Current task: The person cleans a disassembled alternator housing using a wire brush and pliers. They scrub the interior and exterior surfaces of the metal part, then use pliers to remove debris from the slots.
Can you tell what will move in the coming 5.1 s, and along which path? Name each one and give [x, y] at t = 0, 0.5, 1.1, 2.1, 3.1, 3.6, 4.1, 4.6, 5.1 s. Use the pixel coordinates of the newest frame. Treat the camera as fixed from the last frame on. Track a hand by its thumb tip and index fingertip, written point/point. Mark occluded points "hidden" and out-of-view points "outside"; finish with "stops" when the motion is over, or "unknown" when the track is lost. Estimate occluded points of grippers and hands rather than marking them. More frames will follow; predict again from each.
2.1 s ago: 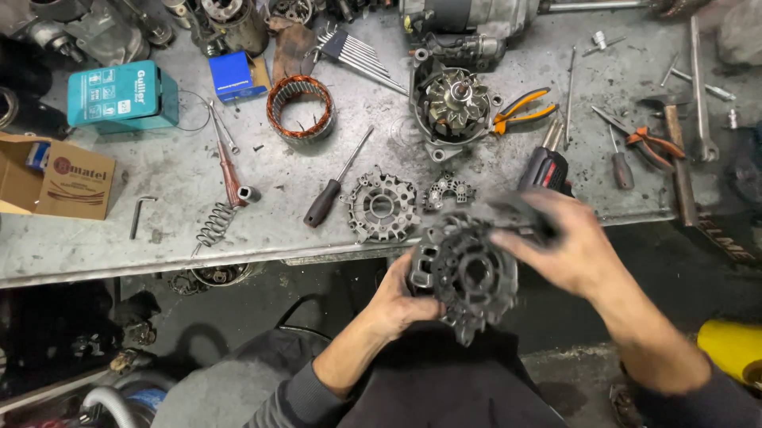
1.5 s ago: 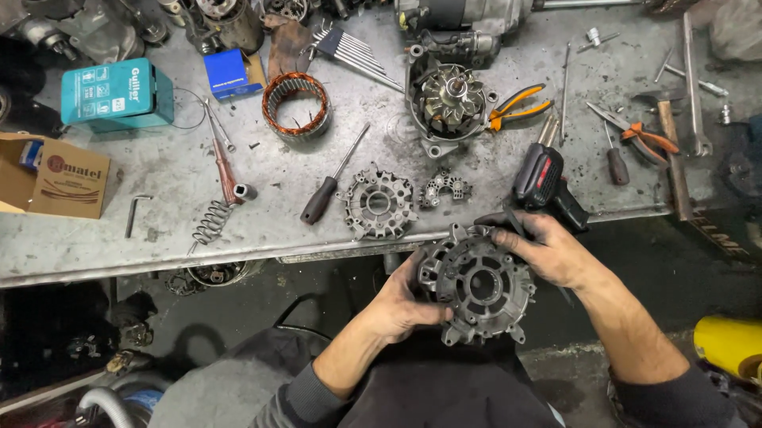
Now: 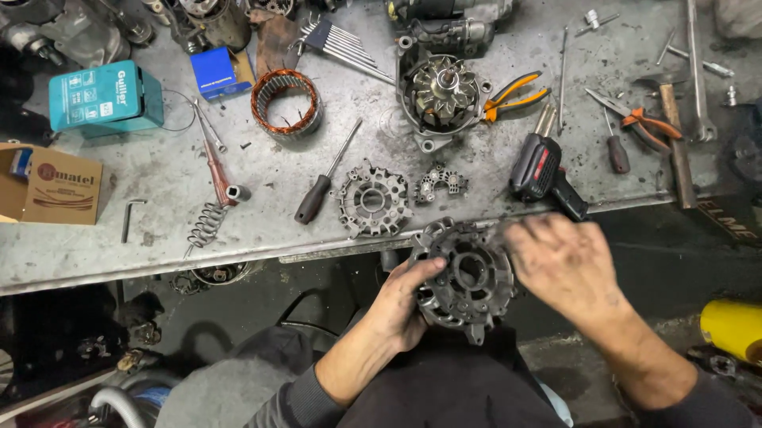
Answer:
grey metal alternator housing: [464, 278] [460, 344] [459, 358] [459, 345] [463, 340] [461, 278] [460, 250] [473, 269] [471, 293]
long thin hacksaw blade: [542, 226] [584, 233] [607, 247] [622, 240] [622, 247] [631, 251] [642, 256] [672, 237] [735, 161]
left hand: [440, 261]/[452, 255] [431, 275]/[456, 282] [444, 290]/[460, 303] [448, 284]/[466, 299] [449, 283]/[463, 293] [451, 247]/[455, 240] [438, 226]/[425, 208] [430, 235]/[423, 222] [419, 239]/[465, 241]
right hand: [512, 247]/[510, 232] [524, 250]/[529, 232] [530, 305]/[539, 287] [536, 299]/[533, 284] [538, 292]/[537, 277] [537, 241]/[561, 242] [510, 220]/[536, 230] [567, 170]/[585, 172] [624, 153]/[626, 125]

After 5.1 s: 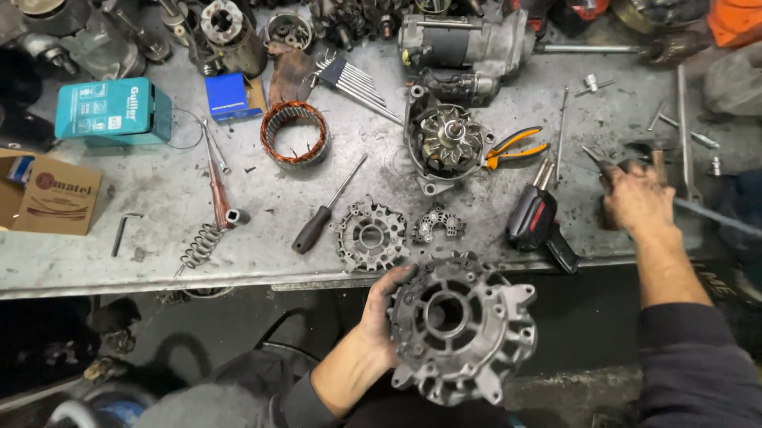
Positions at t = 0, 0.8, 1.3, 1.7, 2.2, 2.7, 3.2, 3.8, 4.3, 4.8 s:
grey metal alternator housing: [458, 326] [477, 264] [500, 271] [508, 271] [504, 276] [506, 275] [500, 274] [502, 278] [503, 280] [501, 269]
long thin hacksaw blade: [702, 212] [638, 136] stops
yellow-orange side cutters: [510, 152] [524, 131] [572, 168] [556, 163] [547, 174] [550, 180] [549, 182] [544, 194] [545, 201] [544, 207]
left hand: [410, 270]/[453, 274] [430, 230]/[456, 229] [455, 233]/[483, 234] [461, 227]/[485, 228] [462, 230]/[485, 232] [465, 231]/[487, 233] [461, 236]/[475, 234] [466, 234]/[478, 234] [468, 237]/[480, 237] [476, 239]/[476, 228]
right hand: [604, 197]/[605, 171] [528, 164]/[510, 137] [557, 220]/[541, 173] [565, 190]/[542, 152] [566, 184]/[546, 156] [570, 190]/[552, 161] [562, 210]/[546, 169] [568, 198]/[542, 175] [563, 216]/[543, 182] [557, 229]/[541, 189]

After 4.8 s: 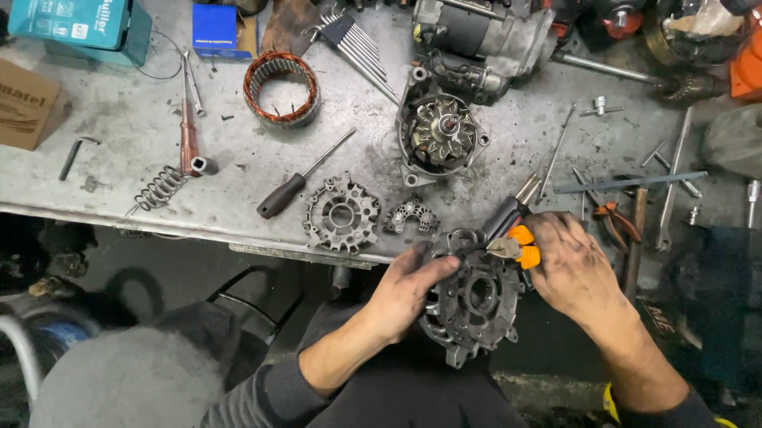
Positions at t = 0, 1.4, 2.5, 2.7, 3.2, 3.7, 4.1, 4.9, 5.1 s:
grey metal alternator housing: [469, 297] [464, 291] [465, 293] [457, 293] [433, 293] [439, 299] [452, 314] stops
yellow-orange side cutters: [529, 245] [530, 241] [531, 243] [556, 224] [578, 203] stops
red-orange needle-nose pliers: [607, 210] [607, 210] [607, 210] [607, 210] [617, 220] [647, 253] [562, 270] [537, 271] [537, 272]
left hand: [450, 262]/[455, 247] [449, 253]/[435, 241] [449, 255]/[436, 244] [445, 260]/[446, 250] [416, 261]/[401, 249] [423, 262]/[418, 248] [445, 271]/[443, 264] [442, 273]/[440, 267] [440, 274]/[431, 268]
right hand: [536, 264]/[531, 221] [533, 261]/[534, 214] [538, 255]/[538, 216] [552, 243]/[563, 209] [612, 224]/[637, 212] [647, 263]/[667, 264] [573, 288]/[576, 252] [532, 269]/[523, 252] [532, 268]/[526, 252]

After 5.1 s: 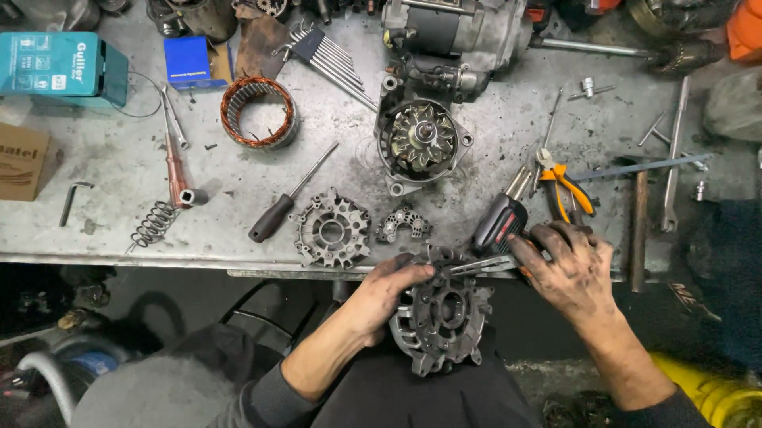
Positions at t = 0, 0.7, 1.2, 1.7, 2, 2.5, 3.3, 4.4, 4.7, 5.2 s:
grey metal alternator housing: [439, 314] [439, 315] [439, 307] [445, 290] [439, 275] [452, 286] [439, 254] [451, 297] [446, 282] [443, 267]
red-orange needle-nose pliers: [524, 258] [523, 259] [524, 263] [524, 260] [518, 258] [527, 252] [534, 284] [515, 288] [526, 273] [546, 313]
left hand: [424, 271]/[420, 264] [427, 273]/[431, 268] [429, 269]/[423, 259] [435, 265]/[432, 248] [439, 265]/[432, 248] [427, 249]/[435, 243] [452, 268]/[438, 253] [453, 280]/[445, 262] [457, 284]/[448, 265] [454, 290]/[437, 275]
right hand: [521, 254]/[511, 239] [519, 258]/[513, 244] [522, 263]/[515, 244] [524, 266]/[516, 243] [516, 275]/[513, 241] [529, 255]/[528, 233] [531, 305]/[522, 279] [483, 278]/[495, 265] [507, 288]/[510, 266] [543, 339]/[534, 324]

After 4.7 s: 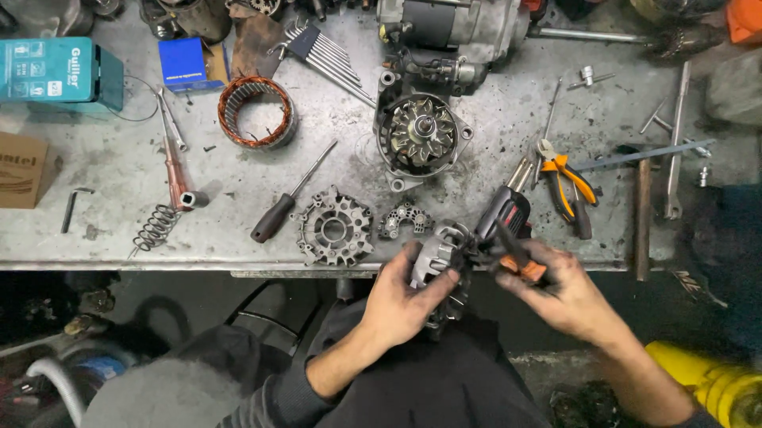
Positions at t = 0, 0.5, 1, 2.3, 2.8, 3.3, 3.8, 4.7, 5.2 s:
grey metal alternator housing: [443, 276] [439, 261] stops
red-orange needle-nose pliers: [522, 264] [543, 304] [540, 303] [543, 307] stops
left hand: [453, 278]/[444, 259] [450, 284]/[434, 270] stops
right hand: [504, 280]/[507, 258] [541, 330]/[532, 316] [537, 329]/[523, 304] [539, 332]/[532, 297] [535, 334]/[531, 295] [534, 332]/[531, 296] [533, 333]/[529, 298] [537, 337]/[534, 297] [536, 335]/[528, 299]

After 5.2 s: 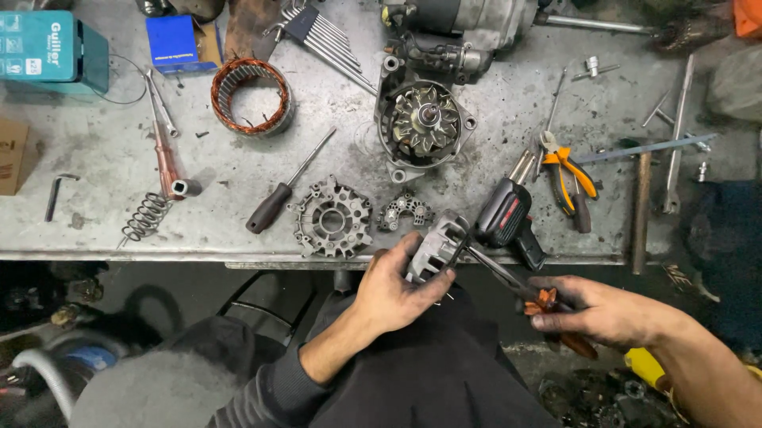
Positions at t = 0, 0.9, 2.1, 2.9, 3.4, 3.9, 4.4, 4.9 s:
red-orange needle-nose pliers: [539, 301] [539, 303] [538, 303] [542, 302] [541, 300] [540, 302] [535, 300] [535, 251]
right hand: [531, 323]/[523, 288] [535, 326]/[521, 300] [530, 326]/[525, 296] [534, 320]/[525, 303] [533, 320]/[525, 305] [533, 328]/[526, 318] [535, 322]/[521, 290] [506, 289]/[520, 257]

